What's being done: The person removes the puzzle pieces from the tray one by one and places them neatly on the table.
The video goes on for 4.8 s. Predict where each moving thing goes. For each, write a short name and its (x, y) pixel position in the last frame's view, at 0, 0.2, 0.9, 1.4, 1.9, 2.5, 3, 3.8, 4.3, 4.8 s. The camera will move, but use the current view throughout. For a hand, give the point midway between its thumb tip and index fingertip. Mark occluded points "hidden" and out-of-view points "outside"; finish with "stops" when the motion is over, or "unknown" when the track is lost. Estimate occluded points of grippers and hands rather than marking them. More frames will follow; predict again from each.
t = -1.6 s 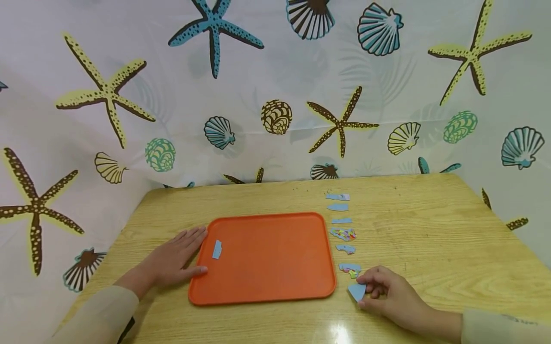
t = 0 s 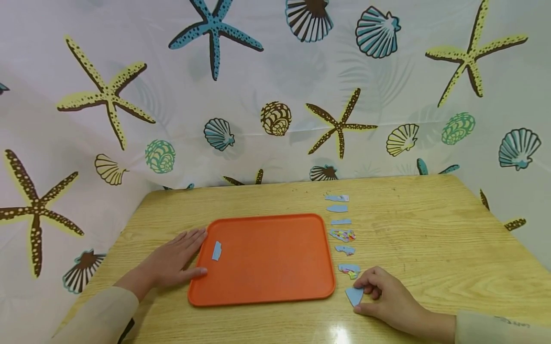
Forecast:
right hand: (331, 286) (332, 284) (315, 260) (268, 246) (233, 250) (210, 242) (207, 240) (209, 244) (209, 243) (211, 239)

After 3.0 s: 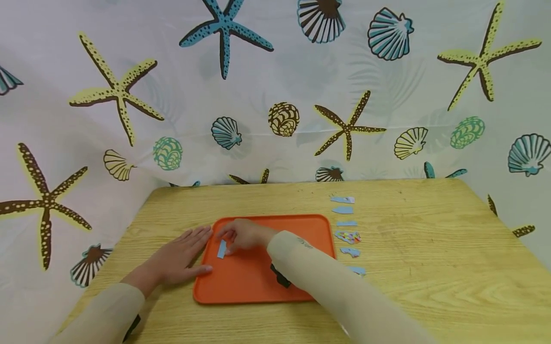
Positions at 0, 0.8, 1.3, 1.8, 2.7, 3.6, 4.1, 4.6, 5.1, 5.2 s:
oblong light blue puzzle piece: (222, 249) (223, 249) (223, 248) (226, 244) (253, 244) (312, 259) (344, 284) (364, 311) (367, 319) (367, 320)
right hand: (213, 239) (215, 242) (214, 241) (217, 237) (240, 239) (292, 252) (319, 275) (338, 297) (341, 304) (340, 305)

